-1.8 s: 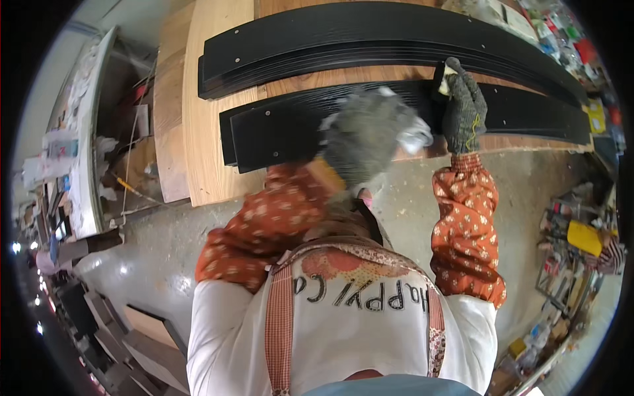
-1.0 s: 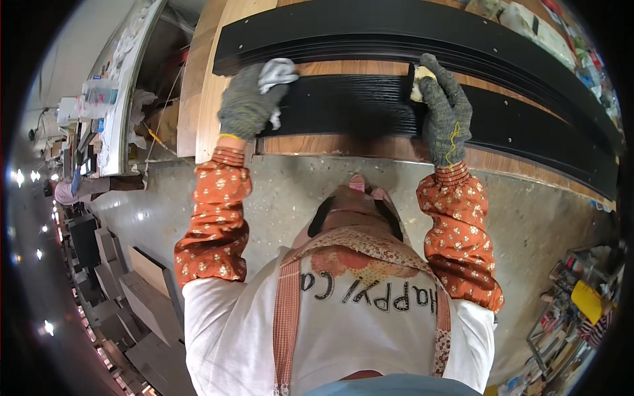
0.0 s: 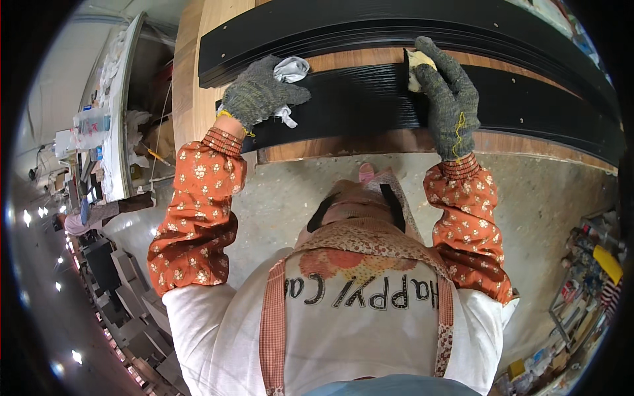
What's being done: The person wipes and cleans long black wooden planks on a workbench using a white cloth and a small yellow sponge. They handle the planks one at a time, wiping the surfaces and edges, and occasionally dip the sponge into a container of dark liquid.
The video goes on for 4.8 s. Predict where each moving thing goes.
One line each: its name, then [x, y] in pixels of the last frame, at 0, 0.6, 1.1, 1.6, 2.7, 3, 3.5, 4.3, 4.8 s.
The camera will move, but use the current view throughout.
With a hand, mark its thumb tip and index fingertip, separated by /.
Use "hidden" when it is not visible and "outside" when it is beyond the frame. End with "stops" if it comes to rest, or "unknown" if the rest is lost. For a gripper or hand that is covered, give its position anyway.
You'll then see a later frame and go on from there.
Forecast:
white cloth: [289, 73] [321, 81] [243, 102] [462, 70] [554, 81] [484, 89] [511, 82] [504, 69] [494, 70]
small yellow sponge: [418, 70] [410, 66] [369, 82] hidden [611, 130] [598, 103] [591, 94] hidden hidden
long black wooden plank: [505, 99] [505, 99] [505, 99] [505, 99] [505, 99] [505, 99] [569, 85] [555, 77] [536, 71]
left hand: [299, 97]/[280, 71] [351, 100]/[350, 71] [244, 114]/[231, 94] [478, 105]/[485, 79] [545, 84]/[554, 67] [485, 74]/[463, 53] [516, 92]/[518, 39] [504, 89]/[509, 26] [492, 90]/[498, 24]
right hand: [418, 68]/[422, 44] [411, 67]/[411, 43] [364, 90]/[366, 56] [553, 164]/[557, 150] [611, 134]/[611, 121] [597, 106]/[595, 91] [593, 95]/[595, 86] unknown

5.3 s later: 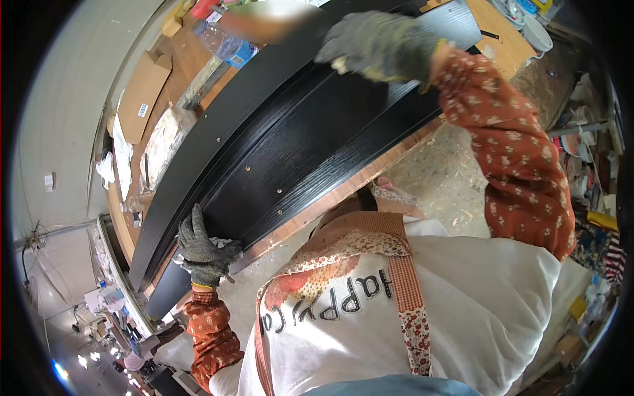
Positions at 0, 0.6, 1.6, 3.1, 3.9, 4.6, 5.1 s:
white cloth: [216, 248] [216, 251] hidden [297, 52] [417, 77] [356, 88] [358, 59]
small yellow sponge: [340, 65] hidden outside outside stops
long black wooden plank: [263, 180] [267, 191] [249, 199] [273, 172] stops
clear plastic bottle with blue label: [228, 45] [228, 45] [228, 45] [228, 45] [228, 45] [233, 49] [213, 19]
left hand: [239, 245]/[196, 206] [237, 248]/[195, 211] [229, 243]/[188, 214] [214, 94]/[211, 77] [394, 88]/[404, 52] [226, 54]/[209, 44] [232, 30]/[217, 6]
right hand: [348, 54]/[331, 49] [252, 168]/[250, 158] outside [310, 53]/[298, 28] [456, 97]/[430, 71] [375, 101]/[376, 75] [378, 56]/[367, 47]

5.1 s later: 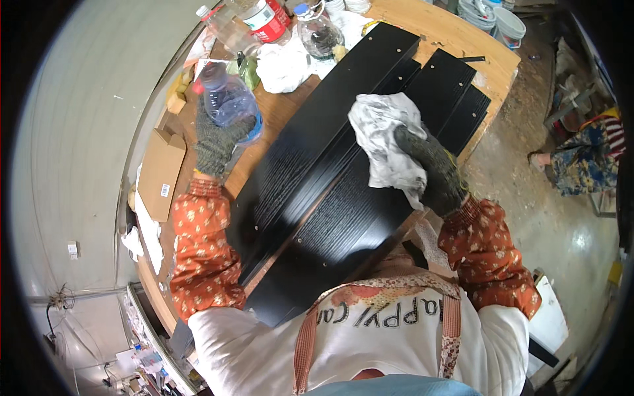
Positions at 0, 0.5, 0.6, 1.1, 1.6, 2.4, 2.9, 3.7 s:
white cloth: [386, 141] [376, 186] [379, 189] [364, 207] [342, 202] [448, 136] [464, 115] [298, 256]
long black wooden plank: [312, 252] [312, 252] [312, 252] [312, 252] [312, 252] [312, 252] [312, 252] [310, 274]
clear plastic bottle with blue label: [230, 102] [294, 164] [289, 167] [270, 166] [257, 183] [230, 161] stops
left hand: [253, 114]/[231, 87] [296, 179]/[302, 136] [300, 170]/[311, 137] [335, 175]/[330, 161] [268, 181]/[281, 146] [226, 149]/[216, 139] [258, 296]/[237, 283] [268, 287]/[263, 284]
right hand: [407, 138]/[391, 123] [389, 160]/[362, 162] [400, 154]/[365, 156] [377, 169]/[355, 169] [346, 183]/[330, 157] [484, 129]/[455, 112] [490, 109]/[475, 104] [298, 279]/[284, 262]

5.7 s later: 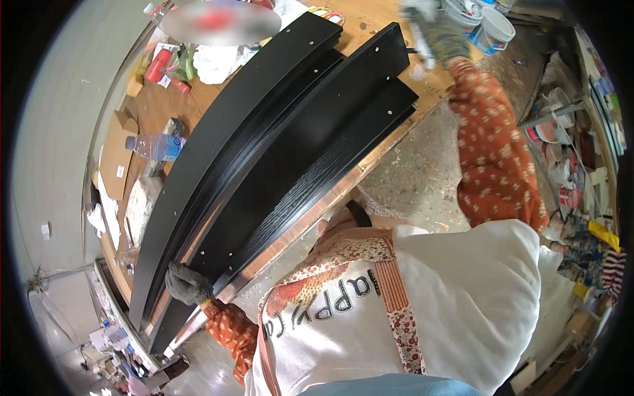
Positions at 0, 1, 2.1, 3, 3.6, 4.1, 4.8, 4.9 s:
white cloth: [421, 38] [390, 61] [319, 154] [286, 141] [470, 46] [391, 47] [362, 76] [340, 91]
long black wooden plank: [218, 251] [239, 231] [230, 243] [239, 212] [265, 214] [282, 179] [284, 175] [284, 186]
left hand: [176, 270]/[177, 267] [247, 244]/[217, 215] [240, 255]/[233, 208] [236, 229]/[235, 193] [248, 233]/[251, 191] [321, 195]/[289, 139] [326, 187]/[288, 135] [329, 188]/[289, 135]
right hand: [394, 29]/[409, 29] [393, 70]/[387, 60] [308, 164]/[306, 137] [292, 161]/[284, 144] [469, 58]/[460, 50] [397, 67]/[391, 53] [363, 85]/[356, 67] [343, 89]/[342, 75]

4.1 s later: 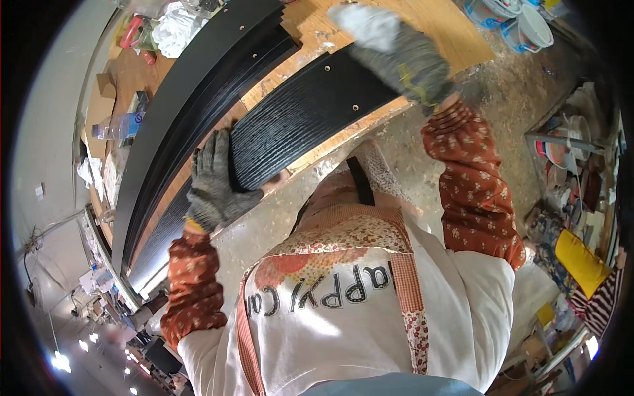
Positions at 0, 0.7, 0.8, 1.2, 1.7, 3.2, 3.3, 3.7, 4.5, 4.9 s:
white cloth: [367, 26] [316, 62] [291, 76] [333, 26] [348, 47] [390, 83] [405, 72] [343, 39] [336, 38] [328, 23]
long black wooden plank: [208, 183] [211, 175] [209, 187] [206, 188] [201, 189] [194, 201] [195, 200] [189, 201] [187, 201] [186, 206]
left hand: [255, 191]/[223, 135] [263, 183]/[224, 128] [265, 184]/[224, 129] [262, 183]/[220, 130] [267, 174]/[226, 121] [269, 174]/[224, 124] [270, 176]/[225, 124] [262, 179]/[219, 131] [256, 185]/[219, 139] [261, 183]/[218, 136]
right hand: [367, 55]/[367, 33] [313, 76]/[312, 50] [293, 75]/[300, 54] [316, 42]/[339, 34] [319, 66]/[333, 43] [373, 97]/[389, 75] [388, 78]/[391, 58] [354, 43]/[328, 38] [353, 50]/[324, 45] [340, 29]/[314, 21]

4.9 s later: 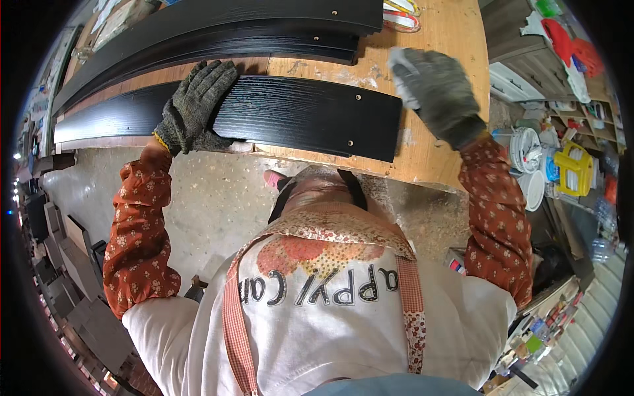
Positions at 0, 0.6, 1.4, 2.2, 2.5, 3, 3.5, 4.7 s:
white cloth: [404, 74] [377, 83] [137, 97] [149, 105] [277, 99] [229, 103] [100, 204] [128, 117]
long black wooden plank: [161, 111] [128, 99] [127, 105] stops
left hand: [232, 137]/[236, 69] [167, 103]/[152, 85] [154, 126]/[135, 111] [171, 156]/[159, 144] [202, 167]/[194, 158] [142, 182]/[148, 147] [94, 200]/[93, 189] [125, 116]/[126, 109]
right hand: [406, 86]/[398, 62] [387, 98]/[376, 62] [152, 101]/[135, 105] [174, 115]/[145, 117] [302, 129]/[268, 120] [234, 151]/[212, 123] [194, 75]/[185, 44] [194, 83]/[180, 64]

